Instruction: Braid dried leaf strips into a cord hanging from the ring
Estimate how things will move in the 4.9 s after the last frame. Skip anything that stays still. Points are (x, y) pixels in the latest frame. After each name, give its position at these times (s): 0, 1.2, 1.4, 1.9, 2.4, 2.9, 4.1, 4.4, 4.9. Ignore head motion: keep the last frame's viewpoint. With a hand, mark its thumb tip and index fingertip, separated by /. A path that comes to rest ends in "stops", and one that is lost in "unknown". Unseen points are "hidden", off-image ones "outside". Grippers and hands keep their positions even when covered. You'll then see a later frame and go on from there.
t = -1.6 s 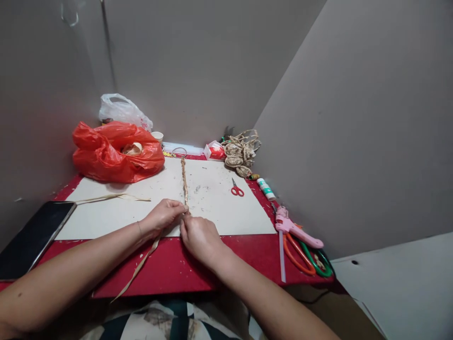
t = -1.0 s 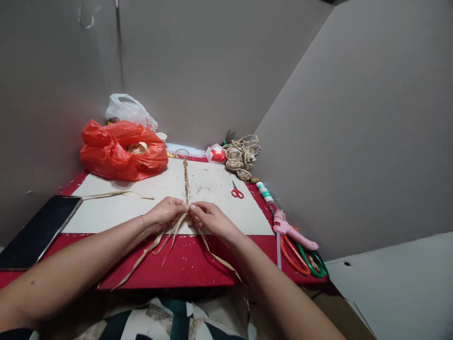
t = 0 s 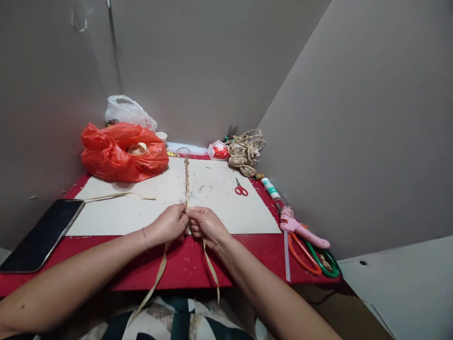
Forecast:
left hand: (190, 218)/(191, 221) (197, 208)/(190, 216) (197, 210)/(191, 217) (199, 209)/(189, 218) (199, 208)/(190, 215) (195, 213)/(192, 220) (197, 212)/(192, 221) stops
right hand: (185, 211)/(194, 219) (195, 211)/(196, 220) (200, 212)/(201, 222) (194, 224)/(193, 227) (207, 208)/(206, 210) (192, 210)/(200, 218) (193, 214)/(195, 221) (195, 216)/(195, 225) (198, 220)/(196, 231)

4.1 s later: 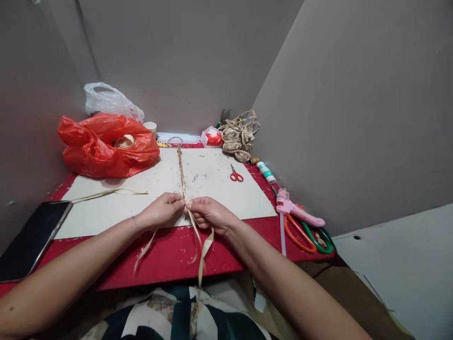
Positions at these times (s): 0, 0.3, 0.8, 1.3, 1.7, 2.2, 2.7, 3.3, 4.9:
left hand: (190, 204)/(185, 214) (191, 206)/(185, 215) (193, 204)/(184, 214) (193, 206)/(187, 214) (195, 204)/(188, 213) (187, 209)/(182, 218) (178, 226)/(180, 225) (193, 206)/(189, 217) (182, 210)/(176, 219)
right hand: (185, 206)/(188, 213) (188, 208)/(190, 217) (191, 212)/(190, 223) (185, 242)/(188, 247) (193, 201)/(193, 212) (184, 204)/(194, 215) (183, 211)/(194, 218) (188, 210)/(191, 216) (167, 244)/(166, 249)

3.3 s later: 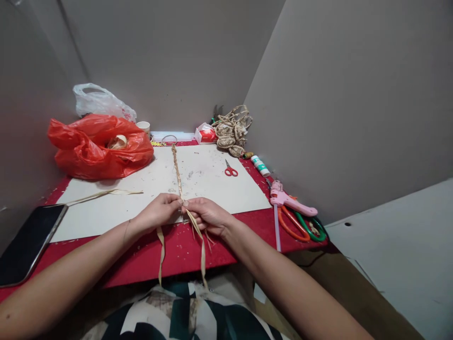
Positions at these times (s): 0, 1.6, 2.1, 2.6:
left hand: (187, 202)/(183, 213) (177, 208)/(171, 216) (183, 205)/(180, 215) (184, 204)/(181, 214)
right hand: (182, 207)/(185, 213) (158, 240)/(158, 246) unknown

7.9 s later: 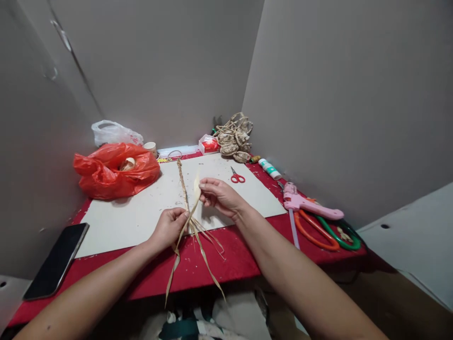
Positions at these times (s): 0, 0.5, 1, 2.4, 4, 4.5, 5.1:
dried leaf strip: (192, 210) (178, 206) (205, 235) (189, 255) (239, 239) (216, 256) (199, 222)
thin leaf sliver: hidden hidden hidden hidden hidden (314, 190) (233, 200)
right hand: (199, 188)/(200, 188) (203, 186)/(201, 186) (196, 231)/(203, 235) (179, 238)/(181, 242) (243, 215)/(248, 221) (321, 169)/(308, 172) (186, 238)/(186, 243)

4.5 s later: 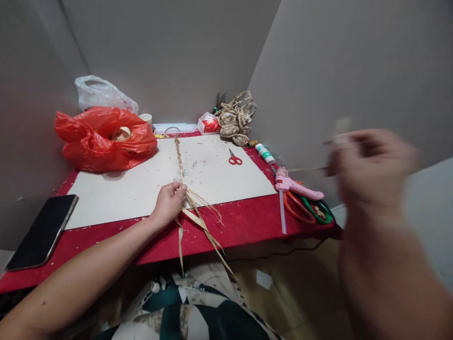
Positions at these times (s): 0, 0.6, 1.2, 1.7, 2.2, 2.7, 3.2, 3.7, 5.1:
dried leaf strip: (205, 230) (189, 199) (225, 224) (222, 228) (213, 226) (208, 218) (206, 216) (204, 218) (175, 221)
thin leaf sliver: (311, 169) (232, 178) stops
right hand: (330, 146)/(314, 150) (187, 210)/(185, 215) (207, 200)/(200, 198) (202, 189)/(203, 191) (193, 197)/(199, 199) (198, 191)/(204, 194) (196, 191)/(202, 195) (191, 190)/(197, 195) (180, 198)/(181, 207)

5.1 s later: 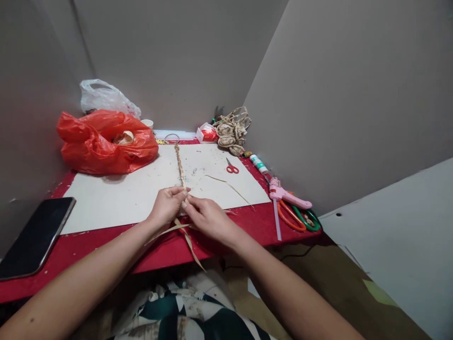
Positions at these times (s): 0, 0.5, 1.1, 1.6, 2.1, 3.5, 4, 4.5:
braided leaf cord with loose ends: (183, 181) (184, 180) (187, 183) (189, 186) (192, 188) (196, 186) (194, 186) (191, 184)
dried leaf strip: (180, 227) (193, 230) (184, 229) (177, 240) (188, 240) (160, 232) (184, 213) (189, 204)
left hand: (191, 193)/(192, 192) (191, 193)/(186, 191) (193, 192)/(185, 197) (189, 204)/(194, 207) (185, 196)/(186, 191) (196, 200)/(195, 199) (189, 191)/(184, 194) (200, 194)/(194, 197)
right hand: (186, 204)/(186, 213) (184, 190)/(193, 204) (188, 199)/(184, 205) (187, 198)/(194, 207) (191, 202)/(191, 204) (196, 201)/(196, 206) stops

